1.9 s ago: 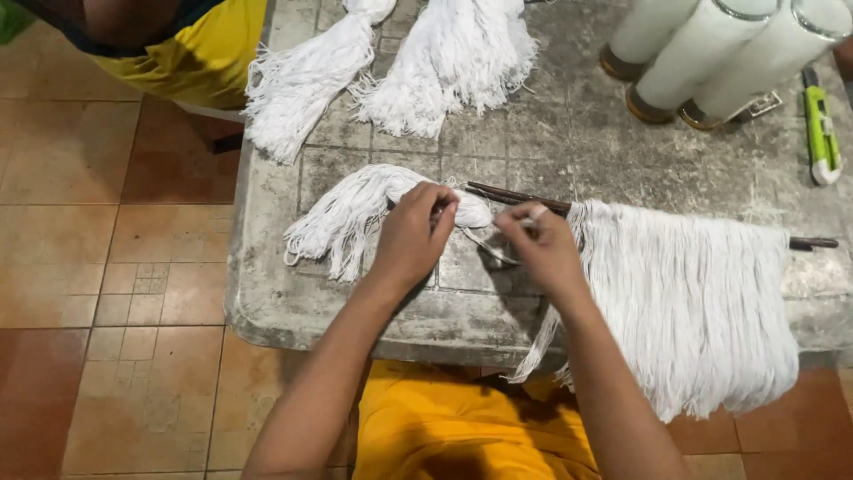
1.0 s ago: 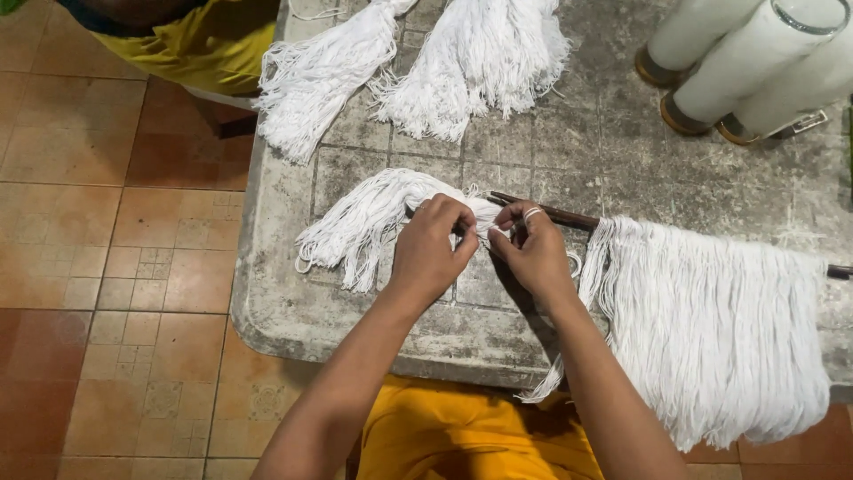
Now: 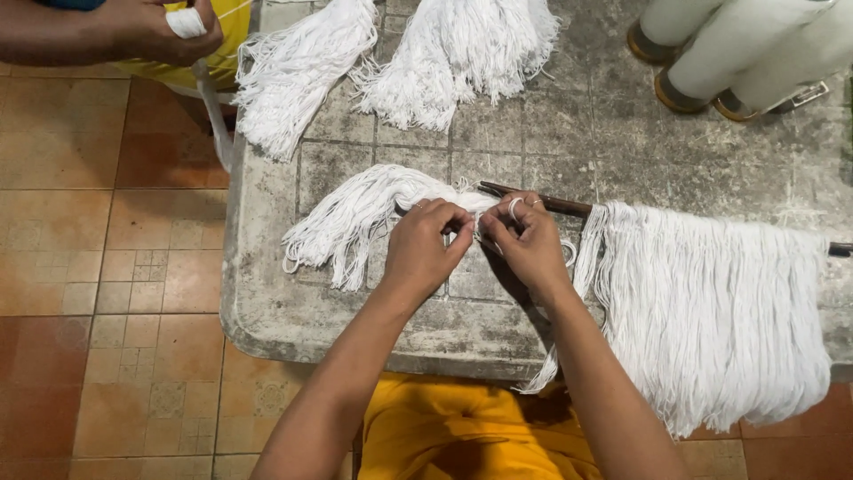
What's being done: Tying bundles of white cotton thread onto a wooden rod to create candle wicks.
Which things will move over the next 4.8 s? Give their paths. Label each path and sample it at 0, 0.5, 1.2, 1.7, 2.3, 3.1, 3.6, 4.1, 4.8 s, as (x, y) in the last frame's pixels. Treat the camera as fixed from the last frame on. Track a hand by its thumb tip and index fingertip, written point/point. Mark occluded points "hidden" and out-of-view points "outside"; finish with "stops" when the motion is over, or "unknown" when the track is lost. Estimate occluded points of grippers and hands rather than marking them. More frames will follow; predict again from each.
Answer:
bunch of white cotton thread strands: (514, 212) (514, 211) (524, 210) (513, 215) (580, 420) (582, 281) (518, 284) (497, 287) (559, 309)
left hand: (470, 227)/(465, 227) (468, 225)/(462, 228) (465, 224)/(460, 225) (477, 232)/(472, 232) (452, 224)/(472, 198) (426, 285)/(435, 262) (446, 301)/(437, 298) (419, 289)/(406, 286) (554, 346)/(548, 285)
right hand: (485, 220)/(485, 219) (483, 221)/(484, 222) (489, 223)/(495, 222) (478, 230)/(478, 215) (579, 404)/(572, 400) (674, 267)/(678, 269) (546, 289)/(524, 293) (531, 305)/(499, 304) (537, 309)/(538, 293)

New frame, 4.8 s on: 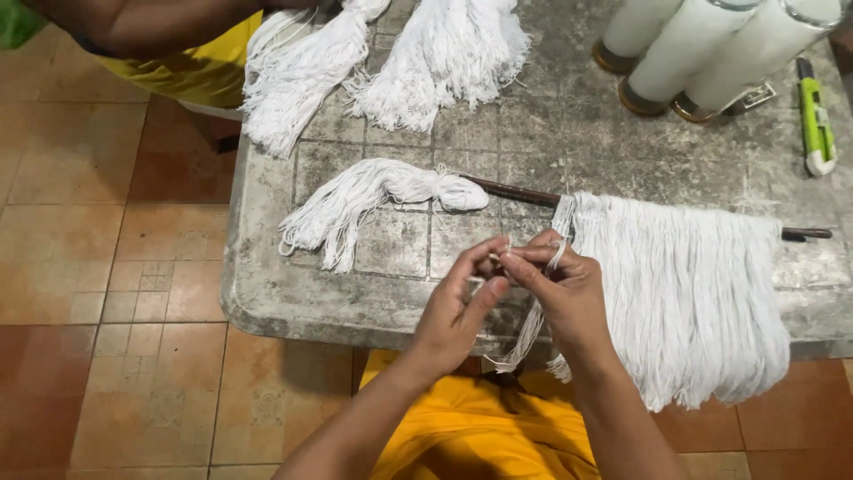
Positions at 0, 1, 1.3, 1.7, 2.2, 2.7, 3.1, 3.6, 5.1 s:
bunch of white cotton thread strands: (513, 256) (533, 235) (516, 233) (533, 270) (493, 274) (495, 286) (539, 270) (524, 266) (508, 265)
left hand: (502, 277)/(503, 236) (440, 257)/(454, 263) (405, 244)/(398, 244) (442, 252)/(436, 249) (496, 295)/(498, 292) (510, 271)/(516, 259) (539, 318)/(534, 305) (515, 259)/(517, 259) (492, 249)/(492, 251)
right hand: (497, 261)/(499, 249) (609, 220)/(616, 220) (627, 224)/(633, 237) (576, 242)/(593, 223) (478, 268)/(479, 255) (522, 282)/(526, 267) (528, 257)/(537, 248) (530, 268)/(530, 266) (521, 271)/(514, 272)

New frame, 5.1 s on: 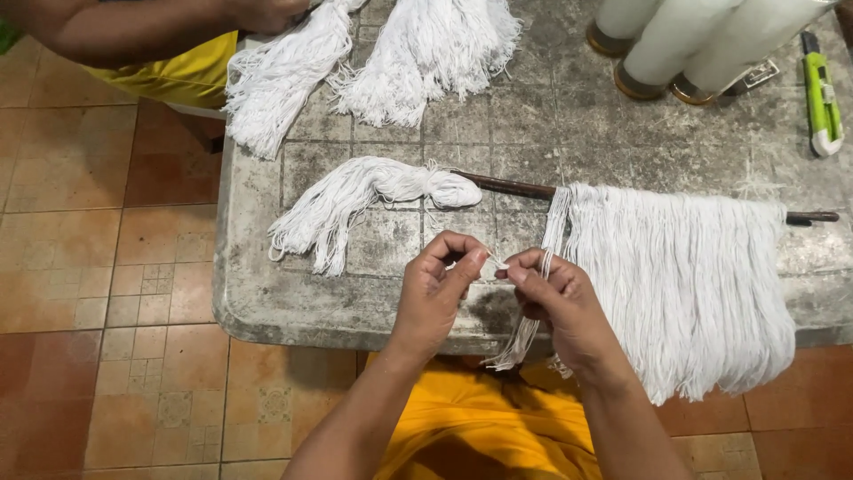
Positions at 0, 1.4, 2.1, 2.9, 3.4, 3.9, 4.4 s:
bunch of white cotton thread strands: (498, 267) (510, 276) (541, 279) (495, 194) (487, 190) (551, 315) (563, 322)
left hand: (480, 252)/(481, 253) (502, 271)/(500, 264) (547, 300)/(508, 269) (440, 199)/(432, 200) (428, 197)/(433, 196) (438, 207)/(448, 186) (483, 267)/(506, 242)
right hand: (512, 273)/(505, 273) (494, 300)/(496, 295) (582, 237)/(540, 229) (455, 203)/(458, 203) (444, 195)/(448, 201) (542, 340)/(545, 345) (599, 235)/(606, 242)

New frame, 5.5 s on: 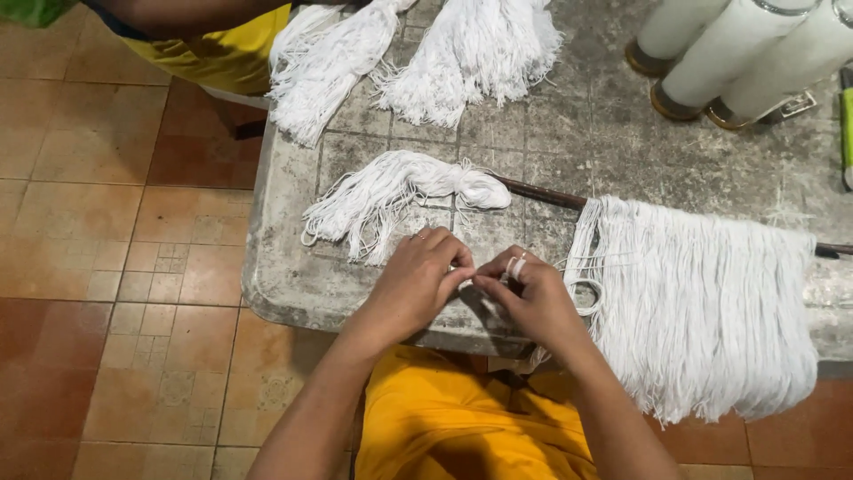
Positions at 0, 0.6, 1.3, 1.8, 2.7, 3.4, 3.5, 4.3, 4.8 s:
bunch of white cotton thread strands: (513, 271) (559, 283) (578, 246) (552, 265) (549, 311) (575, 280) (580, 280) (556, 283) (562, 295)
left hand: (471, 272)/(465, 269) (530, 275)/(525, 276) (471, 250)/(481, 263) (511, 274)/(513, 265) (568, 292)/(576, 278) (569, 274)/(565, 273) (569, 271)/(567, 270) (535, 255)/(542, 264) (561, 275)/(559, 280)
right hand: (477, 289)/(478, 280) (527, 291)/(525, 287) (682, 232)/(692, 237) (532, 270)/(532, 261) (574, 299)/(575, 289) (572, 284)/(575, 278) (575, 286)/(575, 282) (582, 273)/(567, 275) (566, 282)/(557, 272)

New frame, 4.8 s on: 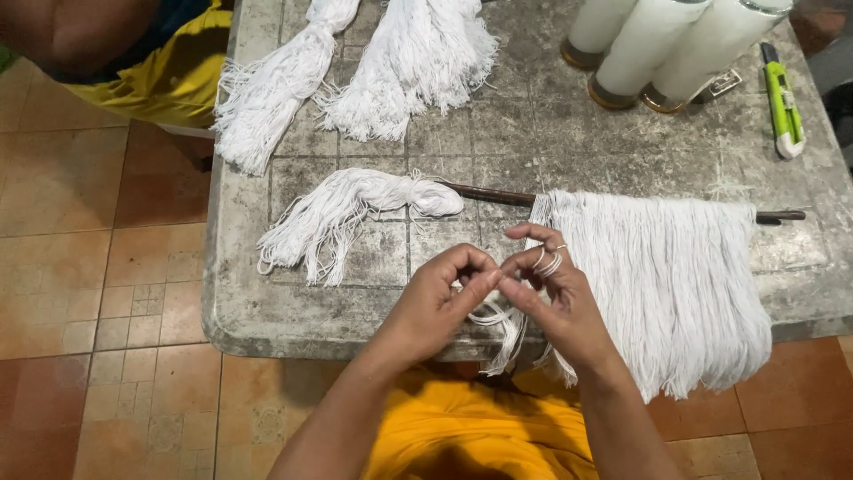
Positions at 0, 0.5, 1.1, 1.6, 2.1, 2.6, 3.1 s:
bunch of white cotton thread strands: (500, 296) (504, 298) (506, 284) (536, 287) (532, 287) (531, 281) (520, 268)
left hand: (495, 277)/(497, 281) (490, 305)/(492, 318) (498, 270)/(506, 265) (528, 293)/(517, 287) (513, 298)/(505, 295) (519, 301)/(514, 293) (451, 287)/(447, 316)
right hand: (500, 283)/(495, 274) (503, 289)/(508, 284) (547, 271)/(532, 290) (550, 257)/(523, 251) (567, 253)/(526, 241) (547, 256)/(498, 234) (615, 222)/(592, 219)

